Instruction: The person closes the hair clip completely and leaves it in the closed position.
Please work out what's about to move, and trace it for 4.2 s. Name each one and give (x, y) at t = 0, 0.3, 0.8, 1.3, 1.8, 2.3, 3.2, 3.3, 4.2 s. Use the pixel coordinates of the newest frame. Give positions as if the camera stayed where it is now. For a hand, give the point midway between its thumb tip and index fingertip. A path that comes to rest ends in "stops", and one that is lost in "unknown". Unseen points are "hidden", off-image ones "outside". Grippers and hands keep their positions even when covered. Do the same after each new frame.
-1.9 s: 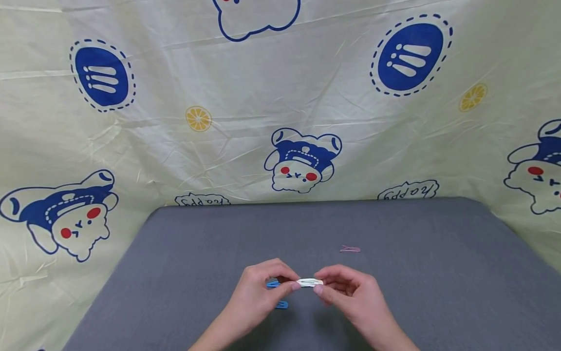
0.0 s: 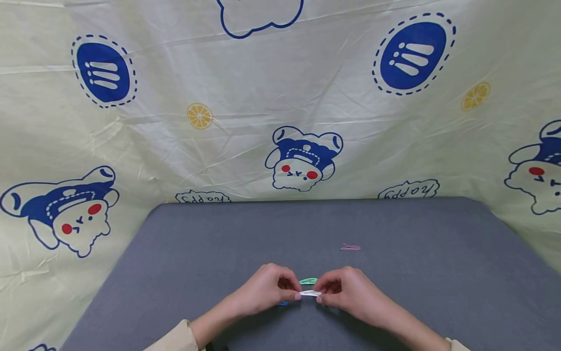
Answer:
left hand: (310, 294) (310, 295) (311, 298) (311, 298) (313, 292) (324, 266) (337, 247) (338, 247) (341, 245)
right hand: (325, 295) (324, 295) (324, 297) (325, 298) (325, 291) (338, 275) (367, 252) (368, 251) (362, 247)

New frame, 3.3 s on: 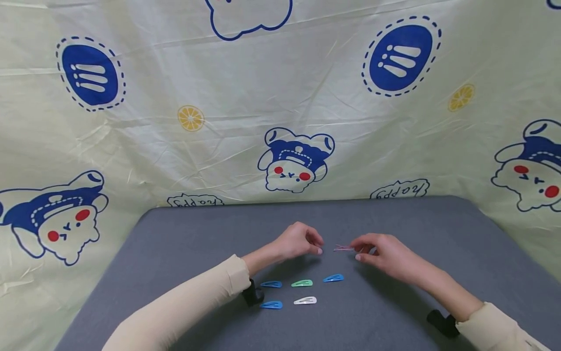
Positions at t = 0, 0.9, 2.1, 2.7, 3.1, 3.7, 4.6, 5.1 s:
pink hair clip: (344, 248) (344, 247) (339, 242) (334, 243) (329, 247) (321, 261) (310, 272) (310, 272)
left hand: (331, 247) (335, 246) (324, 243) (323, 243) (320, 248) (316, 264) (315, 271) (314, 272)
right hand: (361, 251) (355, 247) (352, 241) (347, 242) (343, 247) (334, 260) (323, 270) (324, 269)

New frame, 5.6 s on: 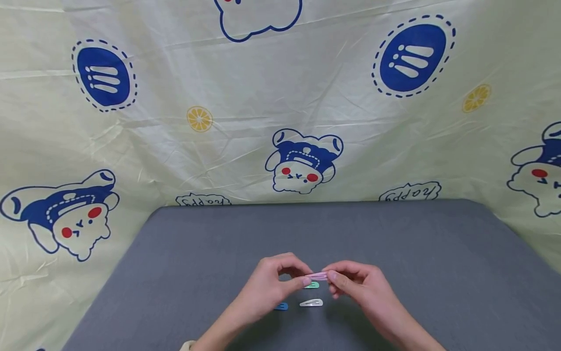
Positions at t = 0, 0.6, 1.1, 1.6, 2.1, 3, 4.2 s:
pink hair clip: (319, 276) (320, 277) (321, 280) (322, 283) (332, 287) (344, 290) (346, 296)
left hand: (322, 277) (321, 276) (321, 279) (323, 284) (332, 287) (343, 291) (346, 298)
right hand: (333, 270) (331, 274) (330, 280) (334, 282) (344, 287) (357, 289) (359, 296)

